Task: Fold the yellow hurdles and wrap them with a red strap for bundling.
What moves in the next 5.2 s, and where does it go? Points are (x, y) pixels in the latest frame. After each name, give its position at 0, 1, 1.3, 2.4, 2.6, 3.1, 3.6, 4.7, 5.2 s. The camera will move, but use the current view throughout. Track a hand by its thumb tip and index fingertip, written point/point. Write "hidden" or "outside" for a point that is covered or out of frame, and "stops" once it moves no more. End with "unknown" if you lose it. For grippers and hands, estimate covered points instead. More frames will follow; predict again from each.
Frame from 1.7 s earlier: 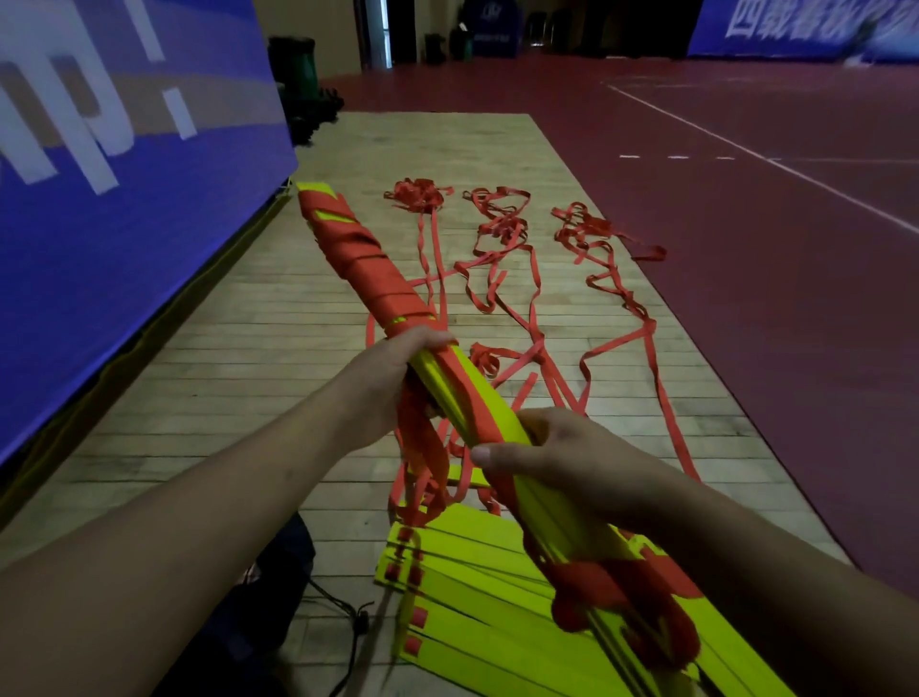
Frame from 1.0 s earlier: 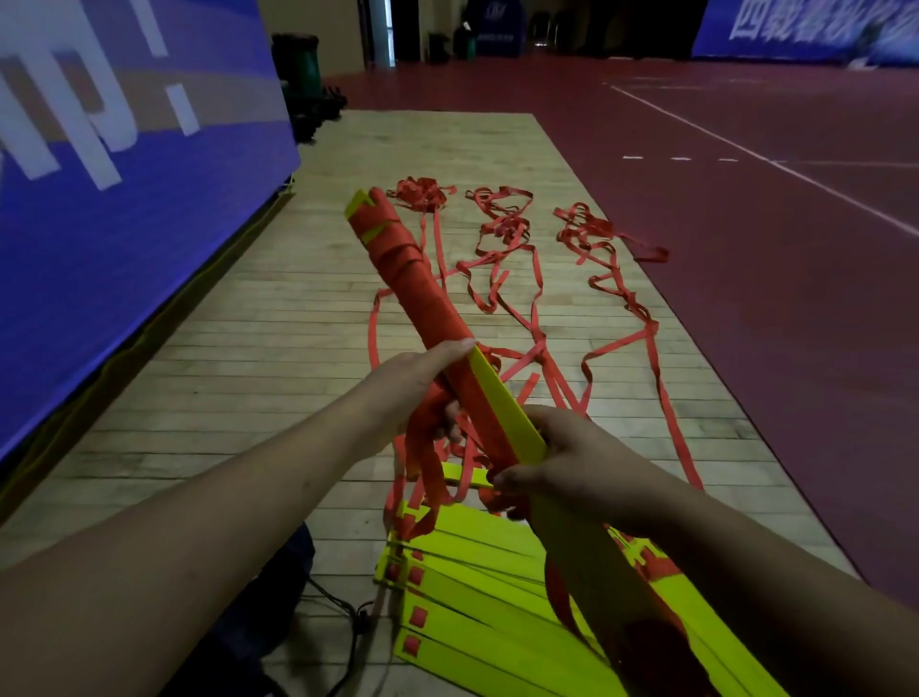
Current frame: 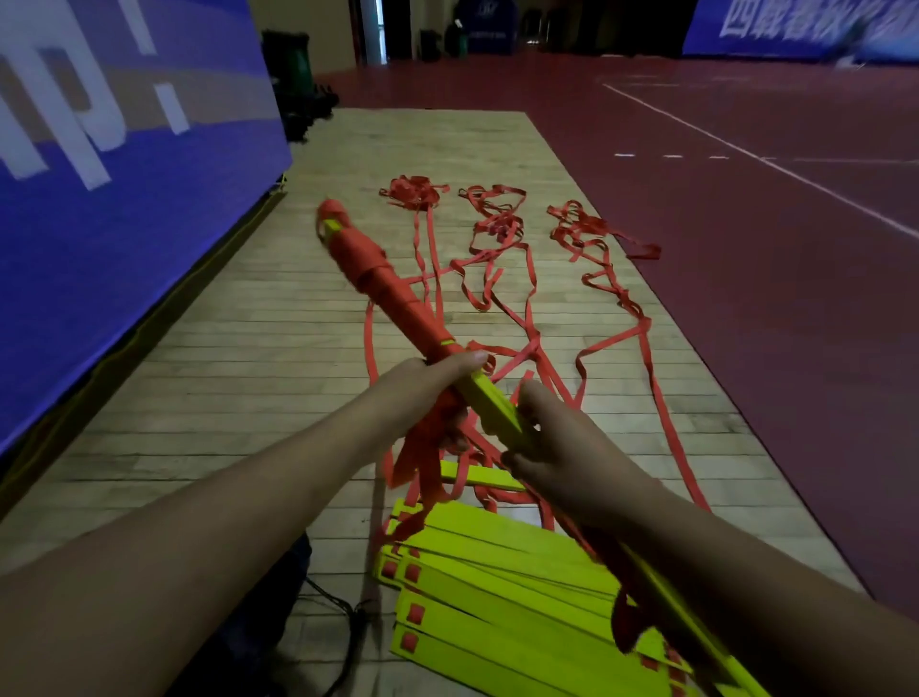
yellow hurdle bundle wrapped in red strap: (481, 391) (477, 361) (478, 356) (467, 359) (478, 356) (462, 344) (473, 369) (433, 340) (452, 352)
left hand: (488, 353)/(481, 397) (488, 335)/(485, 377) (499, 327)/(487, 359) (475, 342)/(489, 373) (471, 330)/(482, 388) (468, 323)/(461, 365) (490, 343)/(486, 397) (458, 341)/(454, 369) (444, 345)/(457, 382)
right hand: (500, 455)/(511, 427) (508, 438)/(518, 407) (481, 414)/(510, 395) (483, 412)/(504, 429) (494, 393)/(516, 405) (466, 433)/(479, 406) (479, 424)/(506, 445) (473, 410)/(494, 403) (477, 431)/(488, 426)

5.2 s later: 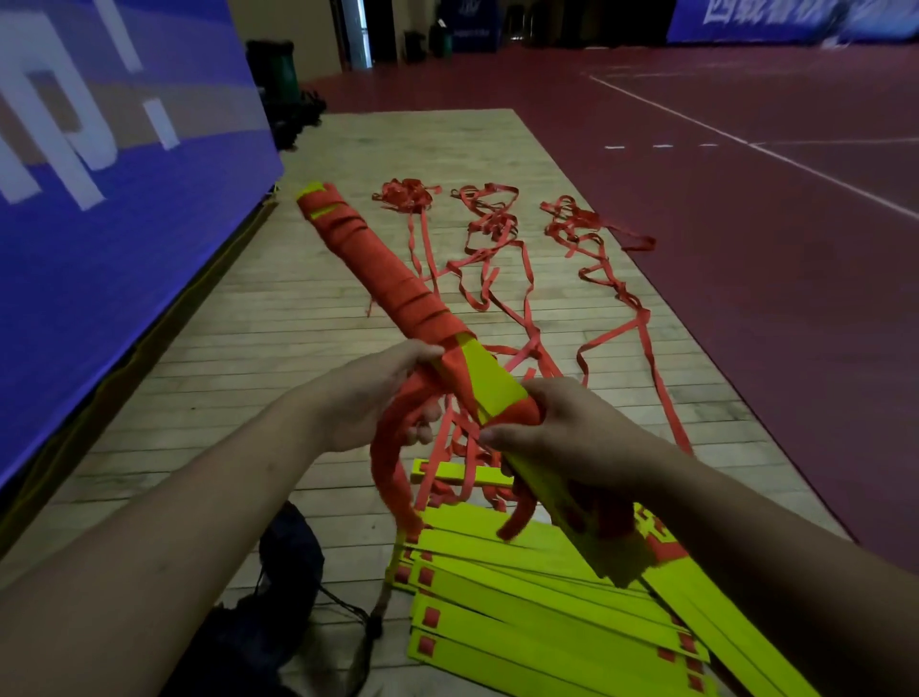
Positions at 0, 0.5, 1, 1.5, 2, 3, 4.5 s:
yellow hurdle bundle wrapped in red strap: (457, 356) (422, 324) (441, 314) (393, 324) (434, 330) (415, 305) (417, 316)
left hand: (449, 351)/(463, 386) (448, 318)/(447, 356) (439, 322)/(457, 355) (436, 342)/(453, 354) (480, 331)/(473, 375) (457, 310)/(451, 360) (481, 386)/(495, 377)
right hand: (486, 434)/(497, 428) (470, 431)/(486, 400) (460, 404)/(490, 395) (456, 425)/(477, 372) (468, 428)/(504, 390) (464, 382)/(504, 388) (506, 394)/(513, 401)

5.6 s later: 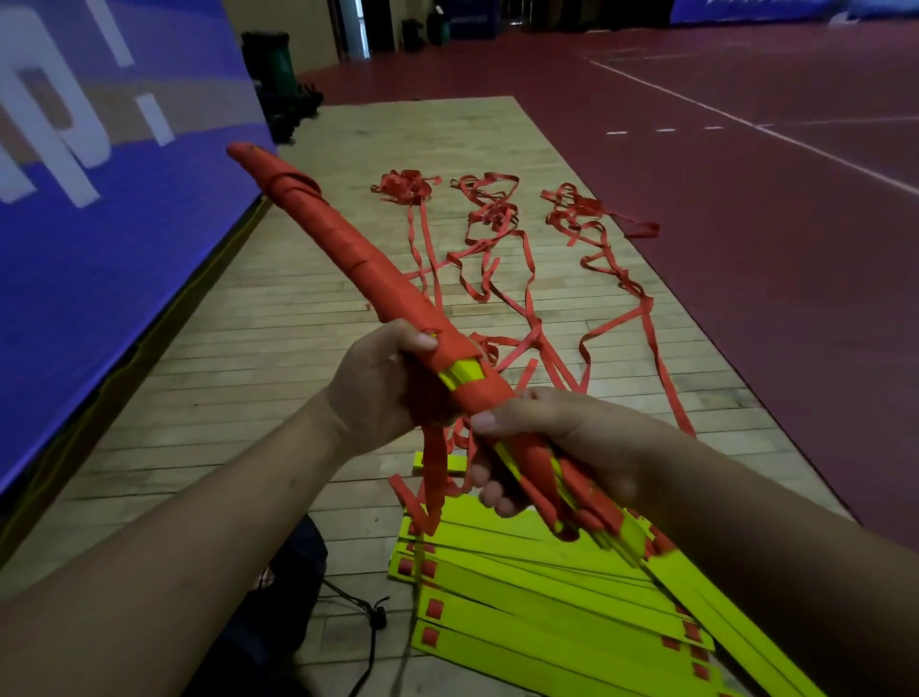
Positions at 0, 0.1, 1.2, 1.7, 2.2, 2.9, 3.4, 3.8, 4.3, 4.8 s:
yellow hurdle bundle wrapped in red strap: (419, 323) (421, 325) (445, 331) (430, 295) (424, 336) (448, 326) (409, 318) (455, 321) (411, 328) (449, 321)
left hand: (451, 353)/(481, 360) (456, 343)/(476, 354) (457, 366)/(475, 380) (472, 332)/(477, 353) (451, 361)/(469, 362) (492, 324)/(483, 380) (454, 374)/(478, 356) (476, 350)/(475, 398) (461, 348)/(469, 363) (477, 315)/(505, 366)
right hand: (463, 442)/(468, 452) (459, 449)/(462, 437) (472, 390)/(485, 428) (469, 373)/(476, 395) (451, 439)/(452, 457) (487, 411)/(498, 390) (458, 402)/(444, 444) (489, 371)/(496, 418) (469, 403)/(472, 415) (476, 404)/(496, 406)

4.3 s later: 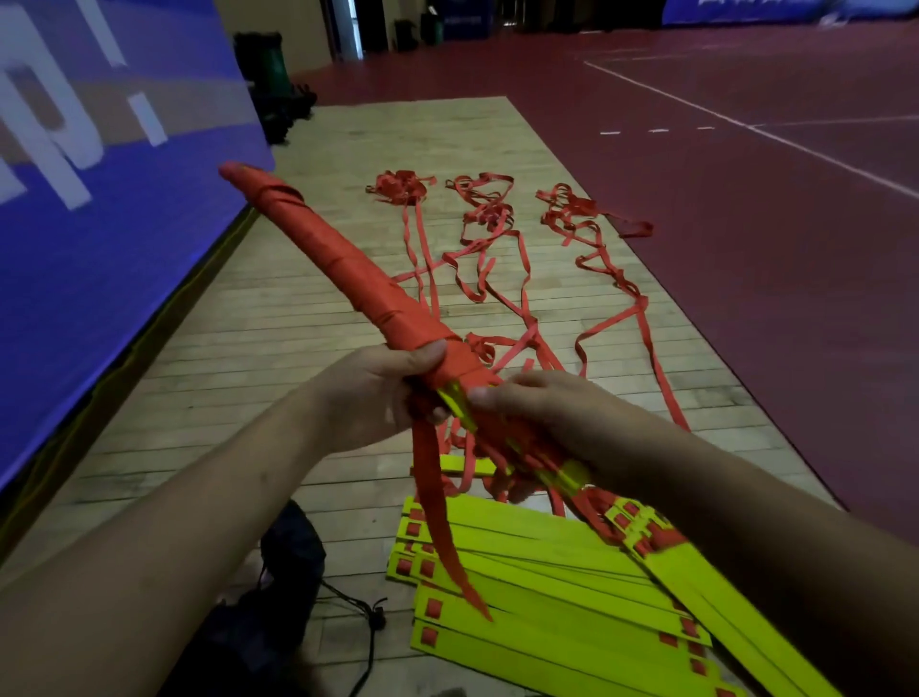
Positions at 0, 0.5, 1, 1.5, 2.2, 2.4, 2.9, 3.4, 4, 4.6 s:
yellow hurdle bundle wrapped in red strap: (409, 328) (447, 320) (407, 334) (423, 347) (436, 346) (439, 357) (402, 337) (428, 359) (580, 403) (580, 369)
left hand: (460, 347)/(468, 363) (476, 315)/(503, 366) (467, 357)/(481, 374) (503, 357)/(490, 405) (469, 355)/(465, 394) (486, 341)/(488, 397) (467, 344)/(468, 368) (485, 391)/(481, 406) (586, 513)/(585, 508) (606, 518)/(613, 502)
right hand: (468, 402)/(471, 415) (475, 403)/(495, 406) (479, 397)/(451, 440) (490, 424)/(494, 409) (487, 380)/(492, 416) (483, 408)/(503, 415) (474, 374)/(460, 397) (442, 450)/(462, 408) (549, 330)/(548, 344) (575, 296)/(547, 318)

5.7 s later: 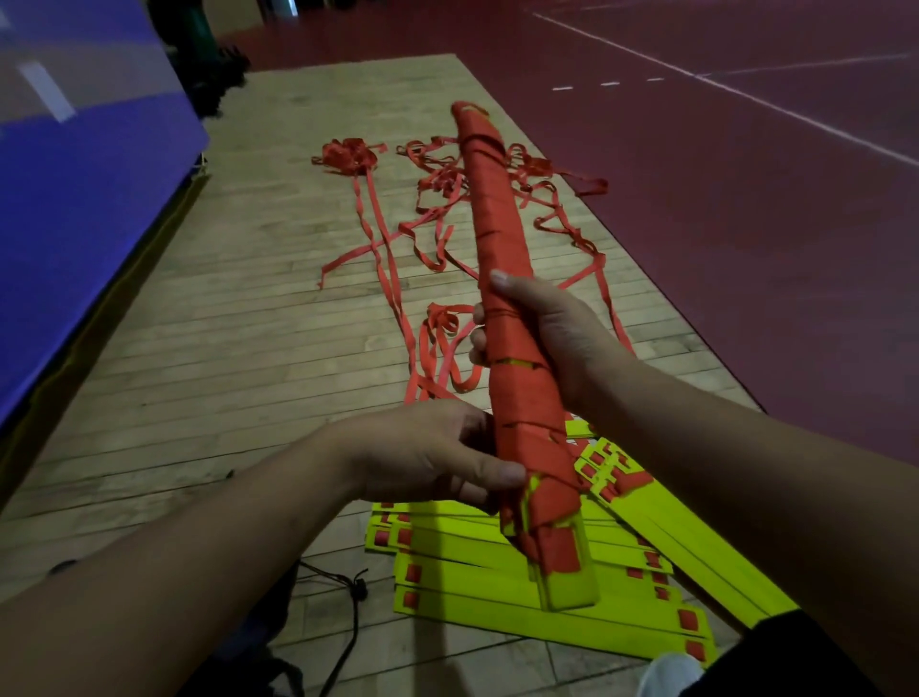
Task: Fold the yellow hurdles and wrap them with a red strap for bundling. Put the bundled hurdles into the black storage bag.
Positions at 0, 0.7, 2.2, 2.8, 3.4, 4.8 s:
yellow hurdle bundle wrapped in red strap: (514, 338) (432, 293) (268, 483) (313, 271) (572, 269) (533, 337)
black storage bag: hidden hidden (176, 573) (288, 437) (464, 477) (488, 428)
left hand: (520, 484)/(539, 471) (446, 417)/(447, 406) (164, 533)/(174, 516) (263, 379)/(285, 372) (449, 397)/(456, 389) (505, 356)/(515, 357)
right hand: (482, 279)/(477, 287) (446, 318)/(404, 366) (278, 502)/(298, 529) (323, 284)/(315, 328) (575, 288)/(580, 336) (529, 322)/(518, 350)

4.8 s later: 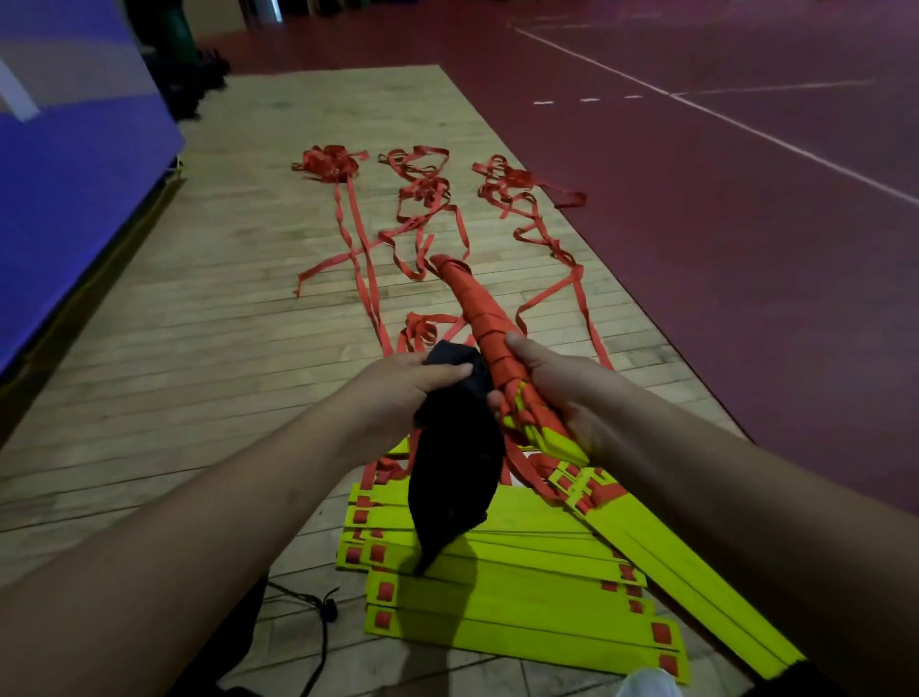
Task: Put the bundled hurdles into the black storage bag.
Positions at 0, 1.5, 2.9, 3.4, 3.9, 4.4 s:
yellow hurdle bundle wrapped in red strap: (503, 352) (503, 334) (448, 289) (449, 276) (498, 267) (469, 279)
black storage bag: (455, 446) (418, 451) (420, 461) (424, 455) (425, 416) (385, 432)
left hand: (473, 372)/(483, 373) (424, 360)/(427, 376) (405, 381)/(429, 374) (435, 355)/(433, 340) (367, 330)/(396, 318) (314, 286)/(339, 287)
right hand: (498, 337)/(488, 365) (496, 325)/(508, 373) (460, 305)/(467, 359) (450, 291)/(436, 347) (498, 281)/(490, 336) (477, 296)/(474, 347)

